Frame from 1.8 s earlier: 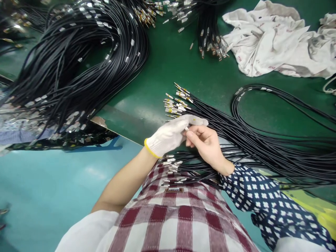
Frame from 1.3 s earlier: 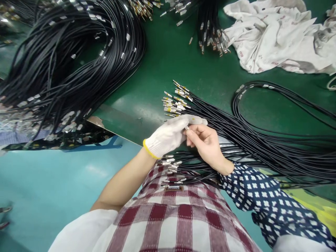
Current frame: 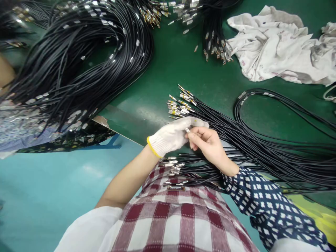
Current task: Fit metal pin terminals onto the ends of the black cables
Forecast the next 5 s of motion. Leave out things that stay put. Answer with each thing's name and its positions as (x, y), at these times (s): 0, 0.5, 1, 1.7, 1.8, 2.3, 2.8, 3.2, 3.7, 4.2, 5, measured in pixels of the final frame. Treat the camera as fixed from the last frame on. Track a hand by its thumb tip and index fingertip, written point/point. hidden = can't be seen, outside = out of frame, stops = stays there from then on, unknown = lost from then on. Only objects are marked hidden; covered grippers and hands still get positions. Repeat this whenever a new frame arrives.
black cable with metal plug: (188, 131) (187, 136) (188, 180) (194, 191) (194, 189) (192, 183) (192, 184) (193, 183) (190, 170) (204, 137) (203, 139)
left hand: (195, 121)/(201, 126) (186, 127)/(193, 127) (186, 183)/(180, 190) (197, 196)/(189, 205) (198, 193)/(189, 202) (192, 178)/(187, 198) (195, 178)/(185, 196) (196, 178)/(186, 196) (193, 164)/(184, 180) (200, 138)/(204, 139) (207, 139)/(206, 141)
right hand: (187, 133)/(188, 139) (187, 139)/(188, 147) (190, 182)/(196, 194) (195, 191)/(203, 203) (195, 189)/(205, 201) (191, 181)/(205, 193) (192, 180)/(204, 191) (191, 178)/(204, 190) (189, 169)/(195, 181) (204, 141)/(206, 125) (204, 145)/(209, 137)

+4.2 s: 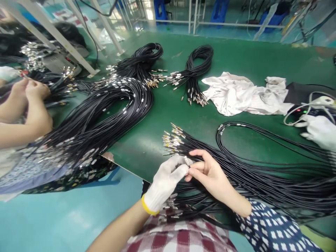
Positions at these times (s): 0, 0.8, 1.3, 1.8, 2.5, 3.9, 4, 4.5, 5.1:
black cable with metal plug: (188, 165) (188, 166) (179, 184) (182, 219) (187, 225) (183, 211) (185, 212) (188, 218) (187, 215)
left hand: (186, 166)/(190, 167) (191, 166)/(191, 168) (173, 180)/(172, 191) (179, 218)/(176, 229) (186, 226)/(176, 232) (191, 160)/(207, 176) (194, 159)/(212, 179) (195, 162)/(214, 176) (192, 159)/(211, 172)
right hand: (187, 168)/(189, 155) (187, 171)/(193, 164) (181, 186)/(182, 197) (185, 220)/(192, 232) (185, 224)/(199, 240) (183, 210)/(192, 227) (184, 211)/(194, 229) (185, 218)/(194, 237) (183, 213)/(192, 233)

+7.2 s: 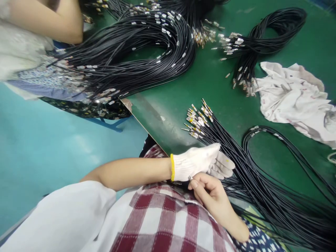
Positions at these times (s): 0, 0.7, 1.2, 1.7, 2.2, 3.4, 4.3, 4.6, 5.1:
black cable with metal plug: (191, 179) (191, 183) (191, 181) (192, 173) (193, 172) hidden hidden hidden hidden
left hand: (216, 145)/(231, 166) (224, 144)/(234, 173) (220, 145)/(229, 169) (216, 142)/(229, 163) (217, 142)/(229, 162) (174, 148)/(171, 158) (171, 166)/(165, 174) (174, 165)/(168, 175) (178, 161)/(169, 173)
right hand: (191, 180)/(190, 192) (191, 181)/(193, 196) (190, 178)/(191, 190) (194, 174)/(189, 185) (196, 173)/(189, 183) (191, 170)/(196, 164) (174, 167)/(172, 178) (176, 166)/(173, 178) (177, 164)/(175, 177)

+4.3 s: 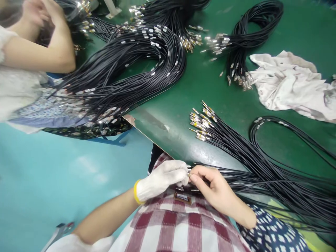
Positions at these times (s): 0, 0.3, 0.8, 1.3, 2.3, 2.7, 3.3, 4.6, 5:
black cable with metal plug: (189, 175) (191, 173) (192, 171) (195, 165) (198, 164) (190, 158) hidden hidden hidden
left hand: (186, 174)/(182, 184) (189, 173)/(185, 184) (192, 168)/(185, 181) (195, 160)/(190, 173) (199, 159)/(191, 173) (180, 150)/(177, 163) (197, 151)/(195, 162) (201, 154)/(200, 163) (200, 156)/(197, 164)
right hand: (189, 175)/(190, 186) (191, 173)/(190, 185) (192, 172)/(192, 184) (196, 167)/(196, 179) (197, 164)/(197, 175) (198, 170)/(195, 161) (220, 161)/(221, 162) (205, 159)/(202, 167) (203, 158)/(201, 167)

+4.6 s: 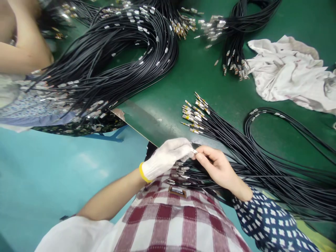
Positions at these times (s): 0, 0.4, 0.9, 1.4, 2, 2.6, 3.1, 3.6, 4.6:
black cable with metal plug: (194, 151) (193, 151) (193, 152) (193, 152) (188, 153) (187, 152) (187, 152) (187, 152) (194, 146)
left hand: (191, 148)/(190, 157) (190, 150)/(187, 158) (192, 150)/(187, 159) (195, 150)/(189, 159) (198, 114)/(215, 127) (201, 114)/(214, 126) unknown
right hand: (195, 153)/(193, 161) (194, 152)/(192, 161) (194, 152)/(193, 161) (194, 152)/(193, 162) (188, 153)/(190, 164) (188, 152)/(188, 161) (188, 152)/(188, 161) (187, 151)/(188, 160) (197, 147)/(196, 149)

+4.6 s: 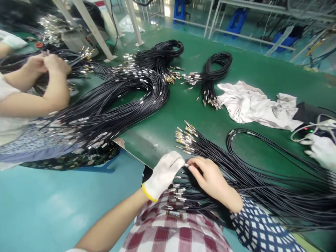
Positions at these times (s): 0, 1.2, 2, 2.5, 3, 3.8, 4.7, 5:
black cable with metal plug: (187, 165) (179, 167) (179, 168) (179, 168) hidden hidden hidden hidden
black cable with metal plug: hidden hidden hidden hidden hidden (189, 156) (190, 165) (188, 164)
left hand: (181, 158)/(181, 167) (189, 140)/(195, 146) (191, 140)/(197, 146) (191, 139)/(196, 148) (168, 145)/(175, 151) (171, 150)/(175, 153) (184, 160)/(185, 168) (184, 161)/(184, 169)
right hand: (190, 166)/(189, 168) (180, 169)/(181, 177) (179, 168)/(180, 177) (179, 170)/(178, 180) (201, 153)/(201, 154) (199, 156)/(199, 157) (192, 165)/(190, 170) (188, 165)/(188, 173)

